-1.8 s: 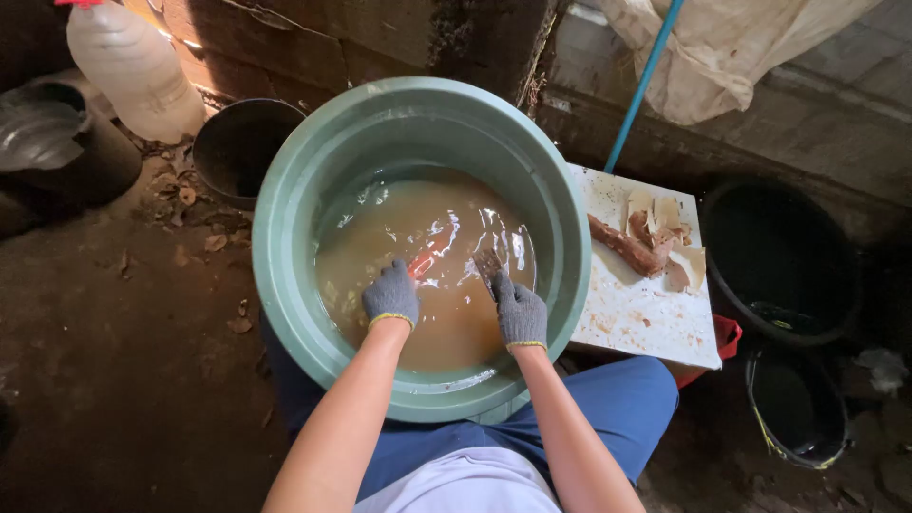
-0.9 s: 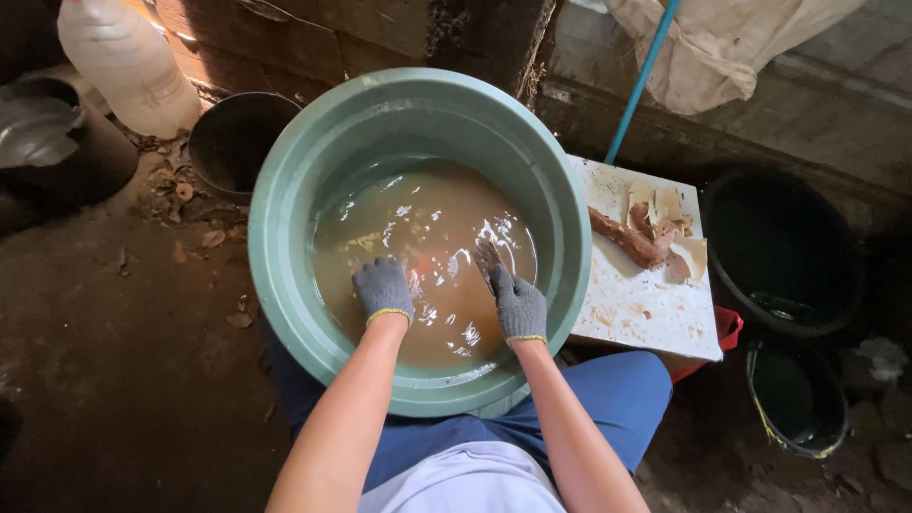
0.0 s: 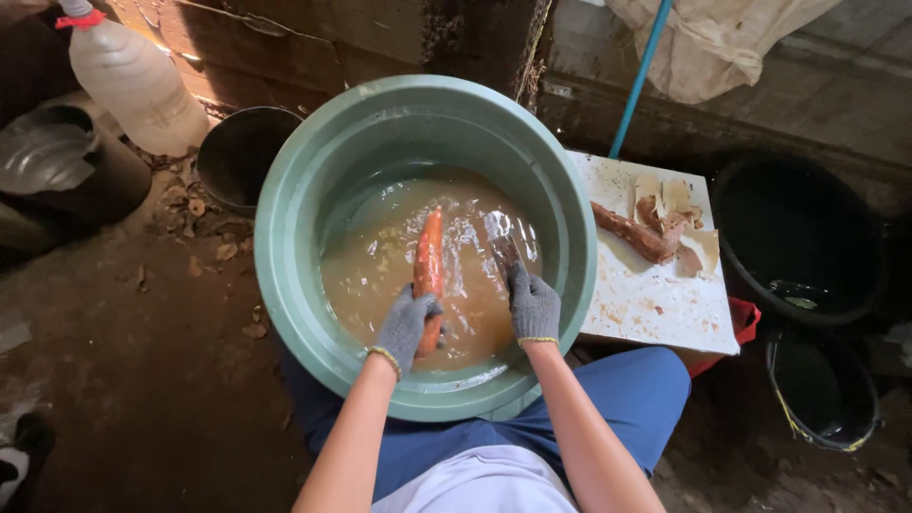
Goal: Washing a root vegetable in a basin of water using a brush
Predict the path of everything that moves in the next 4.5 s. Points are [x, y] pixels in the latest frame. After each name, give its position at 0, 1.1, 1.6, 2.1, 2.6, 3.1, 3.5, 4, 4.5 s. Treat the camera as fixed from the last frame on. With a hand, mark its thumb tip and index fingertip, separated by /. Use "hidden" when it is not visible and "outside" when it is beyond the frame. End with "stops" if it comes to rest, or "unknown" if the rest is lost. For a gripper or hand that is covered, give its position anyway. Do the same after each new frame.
long reddish tapered root vegetable: [429, 276] [478, 292] [450, 277] [418, 296] [412, 295] [407, 254] [431, 226] [436, 213] [435, 235]
dark scrubbing brush: [507, 259] [477, 308] [521, 264] [498, 273] [467, 305] [492, 271] stops
left hand: [443, 306]/[439, 294] [443, 338]/[441, 301] [459, 323]/[437, 302] [427, 315]/[436, 321] [420, 301]/[432, 309] [451, 287]/[422, 273] [464, 262]/[445, 253] [462, 219]/[443, 209] [447, 228]/[436, 214]
right hand: [516, 265]/[515, 298] [496, 312]/[502, 327] [533, 276]/[529, 303] [513, 283]/[515, 300] [482, 306]/[494, 317] [503, 277]/[510, 300] stops

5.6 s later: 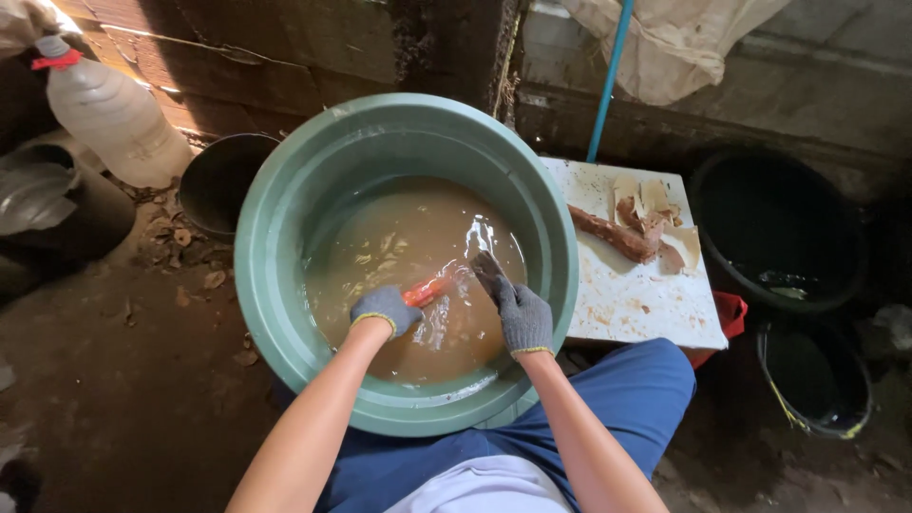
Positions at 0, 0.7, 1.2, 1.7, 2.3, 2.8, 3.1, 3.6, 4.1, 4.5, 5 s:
long reddish tapered root vegetable: [423, 294] [422, 284] [449, 307] [447, 305] [444, 300] [447, 305] [446, 302] [442, 299] [436, 299] [446, 301] [398, 285]
dark scrubbing brush: [487, 274] [457, 302] [463, 303] [465, 310] [458, 317] [471, 283] [460, 310] [503, 261] [457, 311] [496, 262] [450, 304]
left hand: [423, 310]/[399, 307] [428, 335]/[406, 335] [448, 347]/[421, 347] [446, 345]/[428, 347] [445, 343]/[428, 351] [456, 349]/[433, 349] [454, 350]/[430, 351] [440, 336]/[429, 353] [440, 338]/[426, 351] [446, 339]/[428, 348] [402, 317]/[406, 347]
right hand: [500, 280]/[504, 305] [470, 304]/[479, 314] [483, 305]/[485, 322] [482, 309]/[487, 328] [472, 318]/[477, 338] [487, 288]/[488, 306] [477, 310]/[482, 331] [512, 260]/[508, 289] [468, 314]/[478, 338] [503, 263]/[505, 296] [465, 305]/[477, 319]

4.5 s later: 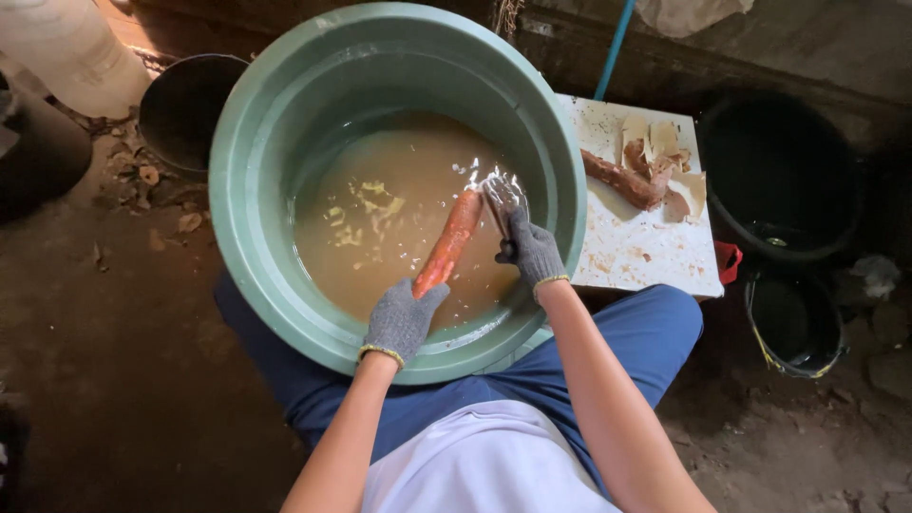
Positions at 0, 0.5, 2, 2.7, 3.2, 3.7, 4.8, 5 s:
long reddish tapered root vegetable: [449, 245] [398, 227] [425, 227] [422, 229] [433, 237] [434, 245] [440, 251] [439, 251]
dark scrubbing brush: [502, 204] [451, 248] [483, 222] [476, 216] [479, 213] [483, 215] [465, 233] [463, 245]
left hand: [451, 285]/[429, 294] [403, 262]/[406, 293] [431, 248]/[430, 266] [432, 264]/[409, 263] [438, 253]/[410, 260] [434, 272]/[424, 272] [444, 298]/[426, 294] [440, 299]/[422, 295]
right hand: [510, 205]/[510, 240] [468, 250]/[478, 264] [493, 222]/[497, 251] [492, 222]/[494, 249] [492, 221]/[493, 249] [494, 220]/[498, 248] [484, 238]/[483, 267] [478, 259]/[480, 274]

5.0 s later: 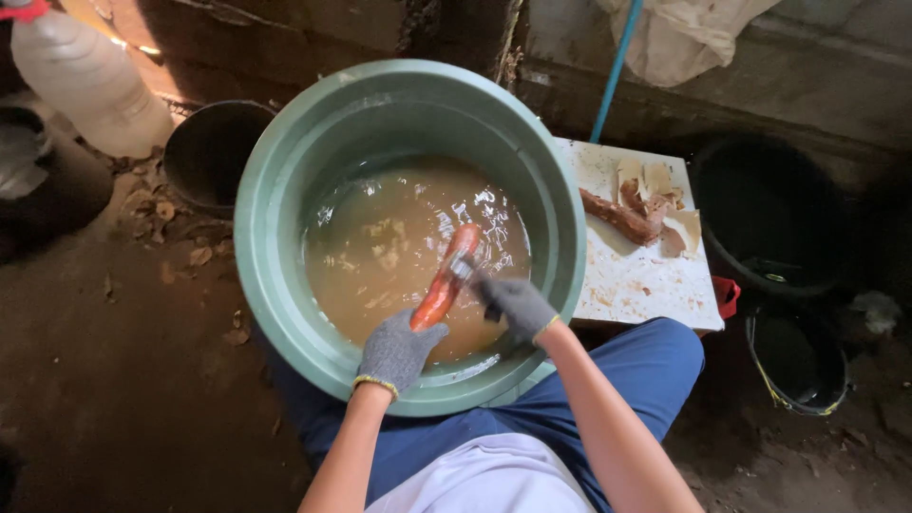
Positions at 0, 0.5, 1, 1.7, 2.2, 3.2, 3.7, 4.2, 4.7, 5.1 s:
dark scrubbing brush: [469, 275] [476, 261] [486, 255] [475, 271] [451, 304] [458, 287] [502, 244] [487, 256] [494, 245] [477, 257]
left hand: [447, 327]/[429, 324] [447, 324]/[424, 319] [447, 320]/[422, 307] [438, 312]/[421, 288] [437, 315]/[420, 293] [409, 290]/[417, 316] [434, 302]/[427, 320] [440, 312]/[432, 322] stops
right hand: [483, 288]/[486, 303] [497, 275]/[492, 294] [504, 272]/[500, 299] [493, 282]/[486, 296] [465, 308]/[469, 329] [467, 291]/[475, 320] [509, 251]/[505, 280] [494, 265]/[493, 289] [505, 250]/[502, 280] [490, 266]/[489, 288]

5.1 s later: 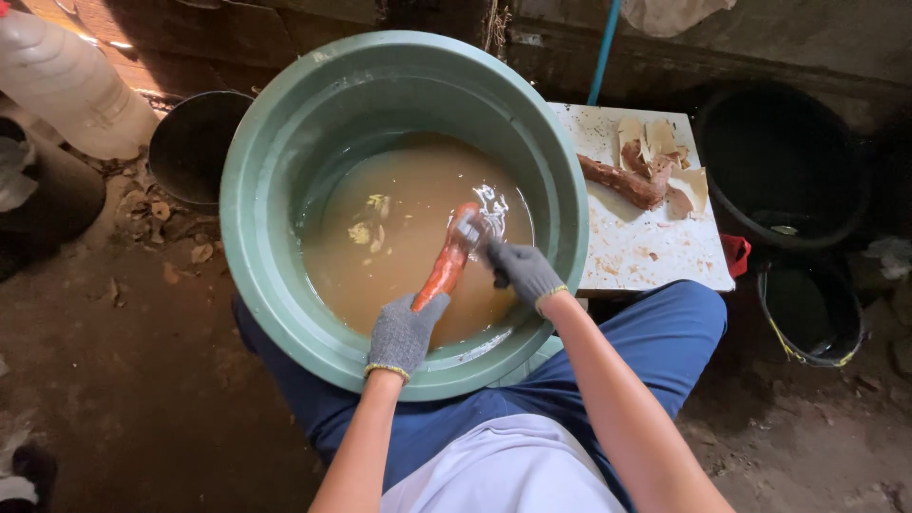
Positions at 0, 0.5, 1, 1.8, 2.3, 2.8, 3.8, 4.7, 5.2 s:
long reddish tapered root vegetable: [447, 262] [408, 238] [412, 242] [412, 233] [418, 236] [430, 250] [432, 243] [452, 276] [454, 281]
dark scrubbing brush: [475, 238] [454, 265] [456, 274] [468, 249] [468, 248] [469, 249] [452, 264] [478, 251] [500, 232]
left hand: [447, 298]/[435, 309] [414, 287]/[412, 302] [422, 279]/[417, 300] [410, 260]/[394, 265] [420, 268]/[399, 273] [420, 275]/[399, 265] [419, 288]/[398, 280] [442, 330]/[415, 313] [445, 329]/[418, 322]
right hand: [488, 246]/[489, 268] [466, 268]/[482, 289] [469, 273]/[484, 290] [480, 253]/[492, 269] [480, 250]/[490, 272] [479, 251]/[493, 271] [466, 269]/[479, 288] [497, 257]/[487, 271] [517, 242]/[508, 272]

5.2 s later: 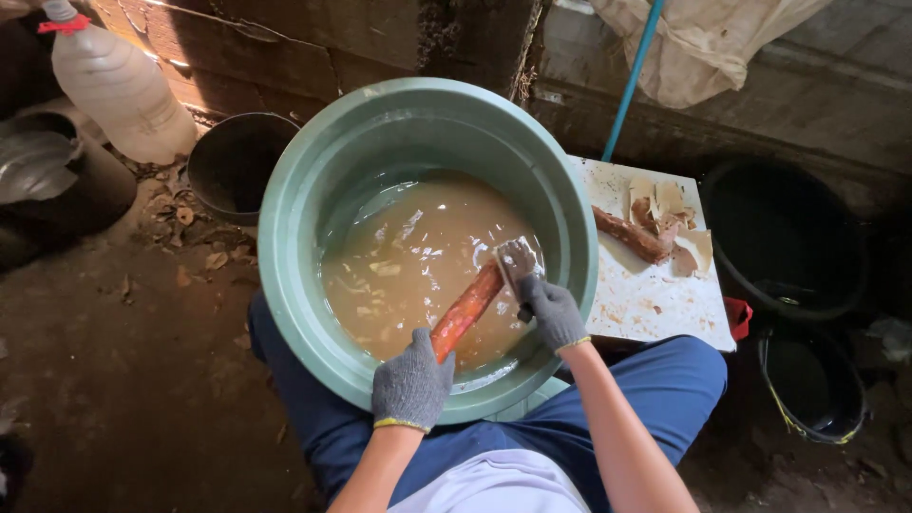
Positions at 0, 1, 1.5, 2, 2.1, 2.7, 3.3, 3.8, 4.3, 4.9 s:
dark scrubbing brush: [514, 268] [485, 291] [479, 308] [485, 305] [495, 290] [474, 314] [501, 278] [494, 276] [480, 291] [527, 256]
left hand: [452, 356]/[427, 346] [445, 353]/[422, 335] [439, 353]/[424, 337] [439, 350]/[421, 334] [440, 350]/[420, 332] [433, 356]/[420, 327] [431, 360]/[423, 326] [429, 356]/[421, 324] [431, 358]/[423, 323] [435, 344]/[413, 321]
right hand: [530, 280]/[518, 308] [497, 302]/[501, 326] [493, 319]/[505, 346] [497, 312]/[509, 340] [507, 296]/[510, 326] [491, 320]/[494, 345] [515, 285]/[511, 324] [509, 283]/[505, 320] [489, 301]/[489, 334] [525, 263]/[521, 294]

